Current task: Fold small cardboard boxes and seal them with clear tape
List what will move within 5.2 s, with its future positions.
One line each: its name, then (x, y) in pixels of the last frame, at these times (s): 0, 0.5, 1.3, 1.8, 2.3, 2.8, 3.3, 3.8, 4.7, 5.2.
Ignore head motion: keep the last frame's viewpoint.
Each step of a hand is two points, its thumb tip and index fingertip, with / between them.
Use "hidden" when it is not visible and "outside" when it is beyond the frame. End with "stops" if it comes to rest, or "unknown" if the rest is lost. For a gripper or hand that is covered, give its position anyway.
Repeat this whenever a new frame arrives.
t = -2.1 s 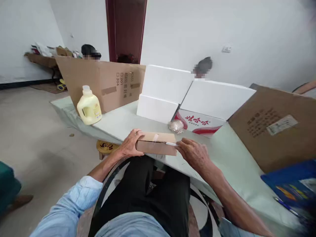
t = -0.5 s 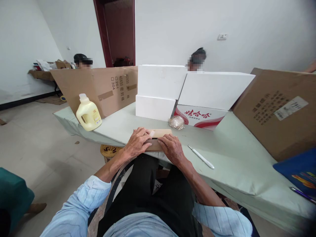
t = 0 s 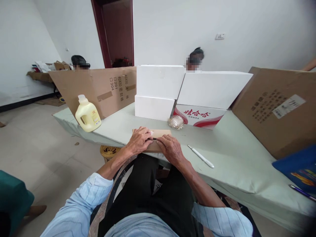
left hand: (151, 140)/(152, 142) (150, 140)/(151, 143) (149, 141)/(151, 142) (149, 140)/(150, 143) (149, 142)/(149, 146) (145, 137)/(145, 139) (150, 136)/(148, 137) (150, 135)/(150, 138) (149, 136)/(151, 134) (150, 137)/(152, 139)
right hand: (157, 141)/(156, 142) (158, 141)/(156, 142) (158, 140)/(158, 144) (158, 140)/(158, 144) (159, 140)/(159, 145) (159, 140)/(159, 145) (159, 141)/(159, 145) (159, 141)/(158, 145) (158, 145)/(156, 139) (158, 148)/(155, 139)

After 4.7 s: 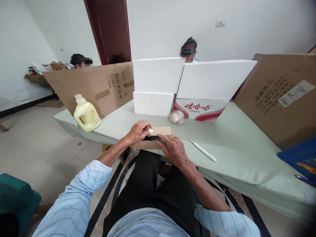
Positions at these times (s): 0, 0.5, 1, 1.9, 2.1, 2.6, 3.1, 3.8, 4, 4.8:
left hand: (149, 132)/(150, 131) (150, 134)/(152, 136) (148, 135)/(149, 138) (147, 132)/(147, 136) (148, 128)/(147, 131) (148, 134)/(148, 138) (149, 132)/(149, 136) (150, 135)/(150, 139) stops

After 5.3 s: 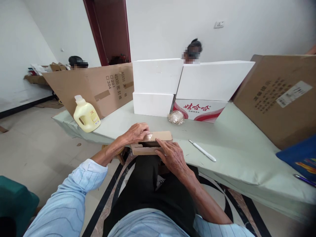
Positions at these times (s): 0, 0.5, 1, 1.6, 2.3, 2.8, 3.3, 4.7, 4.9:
left hand: (147, 132)/(146, 135) (148, 128)/(147, 131) (149, 141)/(149, 142) (147, 136)/(147, 139) (149, 135)/(149, 138) (150, 144)/(149, 143) (148, 139)/(152, 141) (147, 141)/(150, 140) (146, 140)/(148, 142)

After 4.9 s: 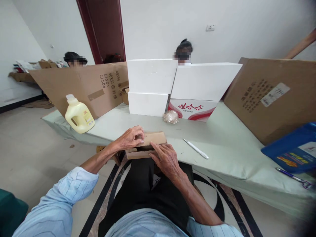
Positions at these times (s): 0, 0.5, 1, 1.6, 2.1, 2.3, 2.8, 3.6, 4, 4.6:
small brown cardboard box: (146, 145) (145, 145) (145, 145) (146, 146) (147, 145) (146, 145) (144, 143) (149, 142) (155, 141) (154, 142)
crumpled ball of clear tape: (170, 117) (170, 117) (170, 117) (170, 117) (170, 117) (170, 117) (170, 117) (178, 116) (175, 118) (174, 118)
short strip of clear tape: (144, 137) (143, 137) (143, 137) (143, 138) (144, 137) (144, 137) (141, 128) hidden hidden hidden
left hand: (142, 140)/(143, 142) (141, 136)/(143, 140) (142, 135)/(143, 138) (141, 137)/(141, 140) (140, 140)/(140, 141) (141, 140)/(140, 141) (143, 126)/(138, 125) (174, 115)/(174, 114) (173, 118)/(174, 118) (172, 120)/(174, 115)

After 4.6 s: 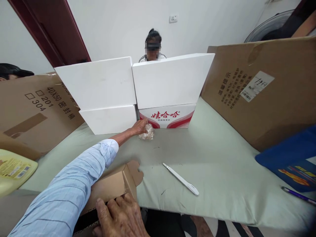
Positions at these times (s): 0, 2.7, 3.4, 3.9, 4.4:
small brown cardboard box: (109, 195) (97, 197) (94, 193) (89, 200) (94, 188)
left hand: (146, 132)/(147, 126) (141, 124)/(145, 117) (64, 197)/(82, 193) (81, 218)/(81, 179) (87, 201)/(76, 183)
right hand: (91, 222)/(98, 201) (107, 208)/(102, 192) (114, 189)/(108, 172) outside/(96, 236) unknown

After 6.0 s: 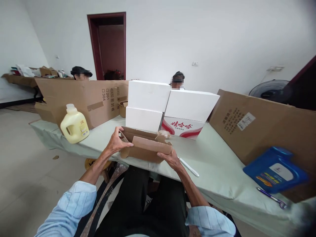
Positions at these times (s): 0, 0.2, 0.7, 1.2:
small brown cardboard box: (145, 145) (145, 144) (143, 146) (249, 132)
left hand: (132, 144)/(123, 131) (131, 138)/(120, 127) (129, 133)/(120, 126) (132, 150)/(131, 149)
right hand: (157, 152)/(158, 146) (156, 150)/(157, 148) (163, 159)/(170, 165) (247, 150)/(242, 159)

